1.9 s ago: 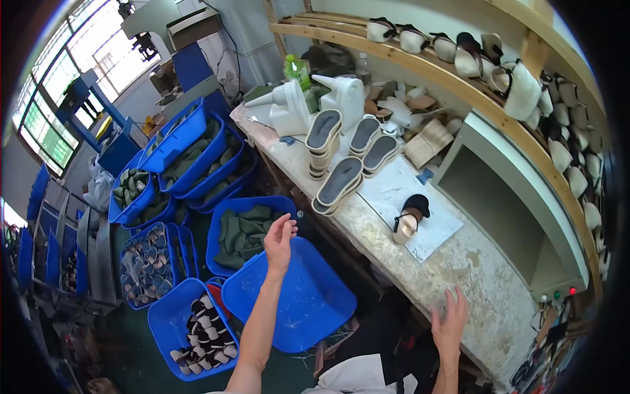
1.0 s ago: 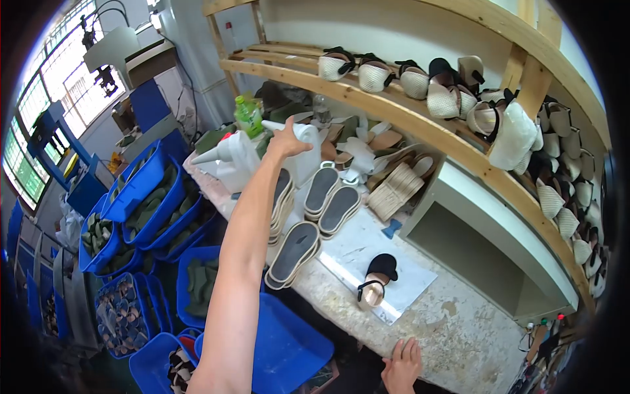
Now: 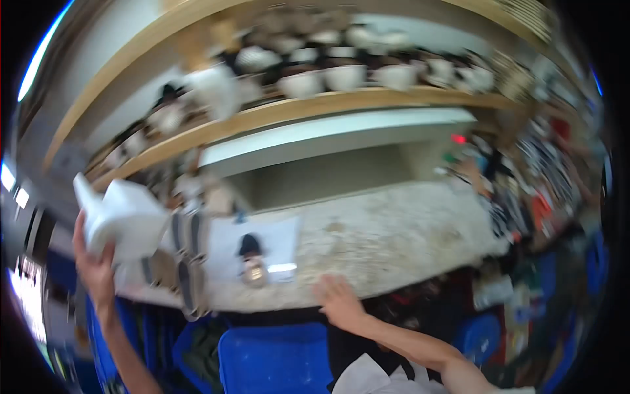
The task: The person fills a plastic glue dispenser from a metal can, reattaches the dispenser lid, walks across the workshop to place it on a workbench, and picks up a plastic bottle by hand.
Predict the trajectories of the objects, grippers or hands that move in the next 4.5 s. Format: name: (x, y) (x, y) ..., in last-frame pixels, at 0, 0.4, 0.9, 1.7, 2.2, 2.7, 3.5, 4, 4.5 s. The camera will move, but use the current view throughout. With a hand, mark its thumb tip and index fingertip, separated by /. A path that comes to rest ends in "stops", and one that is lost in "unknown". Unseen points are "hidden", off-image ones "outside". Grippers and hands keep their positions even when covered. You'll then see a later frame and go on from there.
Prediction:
white plastic glue dispenser: (128, 221) (416, 299) (500, 293) (534, 368) hidden hidden hidden hidden hidden
white conical dispenser lid: (89, 199) (408, 254) (507, 287) (543, 363) hidden hidden hidden hidden hidden
left hand: (109, 240)/(84, 213) (378, 328)/(412, 298) (486, 319)/(504, 305) (582, 307)/(581, 308) unknown
right hand: (322, 310)/(316, 289) (444, 326)/(435, 295) (521, 296)/(506, 288) unknown

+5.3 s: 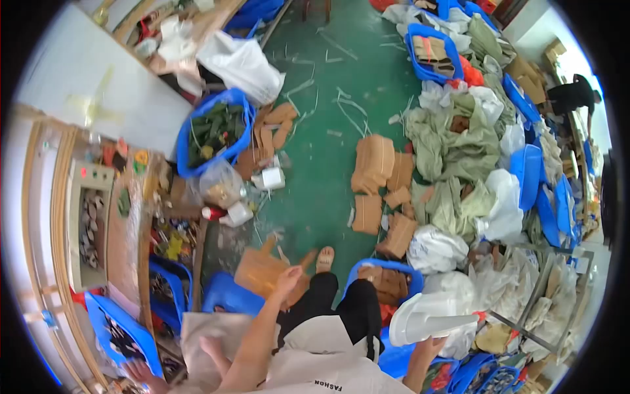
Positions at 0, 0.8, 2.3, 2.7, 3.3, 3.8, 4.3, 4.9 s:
white plastic glue dispenser: (431, 315) (386, 16) outside outside outside outside outside outside
white conical dispenser lid: (433, 326) (376, 20) outside outside outside outside outside outside
left hand: (300, 270)/(300, 268) (297, 82)/(294, 89) outside outside outside outside outside outside
right hand: (426, 328)/(447, 321) (387, 14)/(412, 23) outside outside outside outside outside outside

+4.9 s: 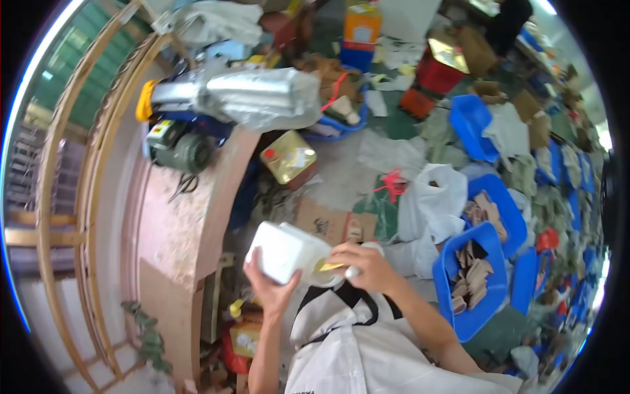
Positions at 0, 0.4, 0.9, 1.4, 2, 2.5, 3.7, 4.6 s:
white plastic glue dispenser: (290, 254) (321, 213) (324, 196) (287, 201) (205, 254) (209, 292) (179, 235) (338, 169)
white conical dispenser lid: (362, 260) (393, 207) (408, 178) (352, 187) (252, 190) (187, 205) (190, 200) (190, 200)
yellow glue brush: (331, 266) (370, 220) (382, 183) (311, 198) (207, 246) (208, 280) (177, 219) (349, 153)
left hand: (293, 273)/(255, 248) (328, 234)/(284, 205) (336, 215)/(289, 185) (298, 219)/(256, 193) (204, 257)/(181, 263) (210, 294)/(193, 309) (173, 236)/(160, 249) (333, 172)/(308, 169)
right hand: (348, 275)/(329, 261) (379, 234)/(368, 223) (391, 201)/(385, 183) (325, 209)/(307, 197) (238, 188)/(237, 175) (182, 211)/(182, 202) (356, 249)/(363, 238) (428, 195)/(425, 196)

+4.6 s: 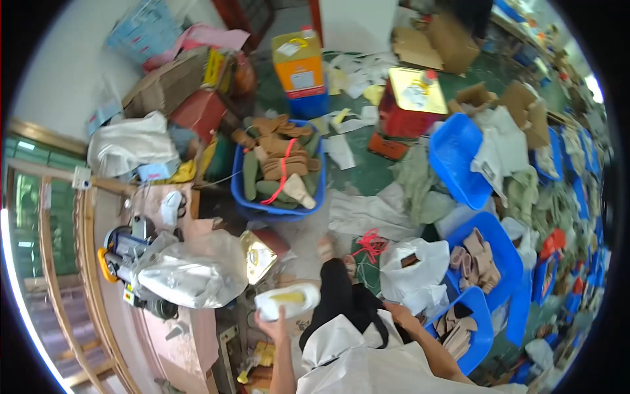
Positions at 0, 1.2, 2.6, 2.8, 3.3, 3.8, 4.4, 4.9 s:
white plastic glue dispenser: (285, 301) (284, 192) stops
yellow glue brush: (288, 297) (294, 181) stops
red can cap: (430, 76) (430, 76) (430, 77) (415, 60) (319, 41) (307, 54) stops
left hand: (280, 309)/(257, 308) (287, 201)/(263, 202) (345, 213)/(343, 216) (332, 222)/(331, 226) (355, 212)/(353, 215) (367, 157)/(364, 160) (391, 110)/(388, 119) (408, 121)/(409, 127)
right hand: (383, 312)/(383, 308) (430, 119)/(432, 118) (431, 79)/(433, 79) (420, 61)/(417, 61) (318, 40)/(320, 39) (348, 42)/(346, 38) (433, 78)/(421, 84) (419, 65)/(411, 76)

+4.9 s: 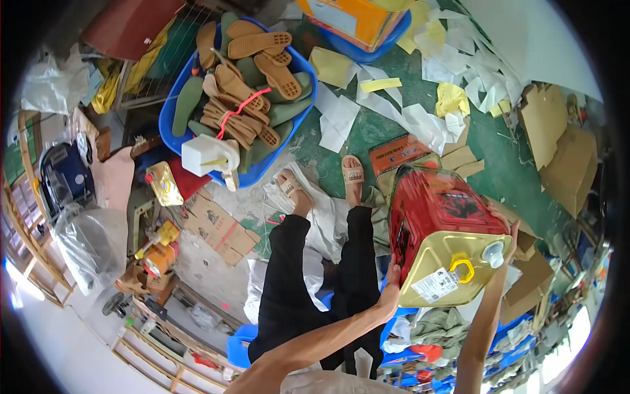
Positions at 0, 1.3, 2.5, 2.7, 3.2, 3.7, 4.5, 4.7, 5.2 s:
yellow glue brush: (217, 163) (217, 163) (217, 163) (217, 163) (217, 163) (210, 162) outside outside outside
red metal can with gold top: (448, 236) (441, 237) (401, 236) (390, 229) (411, 226) (411, 236) stops
left hand: (393, 263)/(396, 251) (429, 232)/(425, 218) (348, 241)/(374, 232) (342, 239)/(368, 232) (234, 183)/(218, 181) (203, 163)/(200, 162) outside outside (202, 154)/(181, 149)

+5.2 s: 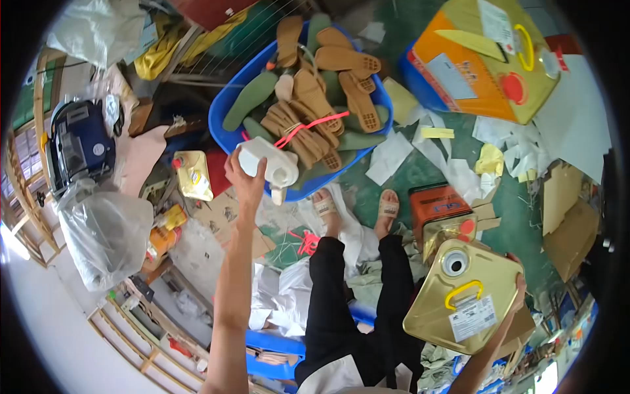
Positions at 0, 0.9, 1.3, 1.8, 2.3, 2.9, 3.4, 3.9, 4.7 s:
white plastic glue dispenser: (267, 163) (292, 182) (332, 213) (334, 217) (330, 215) (332, 210) stops
red metal can with gold top: (463, 294) (447, 296) (423, 297) (395, 285) (376, 279) (370, 274) (368, 270) (365, 269) (363, 269)
left hand: (265, 161)/(239, 148) (276, 202)/(251, 167) (322, 236)/(300, 197) (324, 241)/(298, 206) (318, 239)/(295, 206) (320, 234)/(295, 204) stops
right hand: (523, 276)/(510, 254) (505, 266)/(503, 237) (473, 258)/(467, 238) (433, 239)/(429, 225) (407, 234)/(408, 220) (394, 227)/(398, 215) (387, 218)/(392, 210) (382, 215)/(388, 209) (376, 216)/(385, 209)

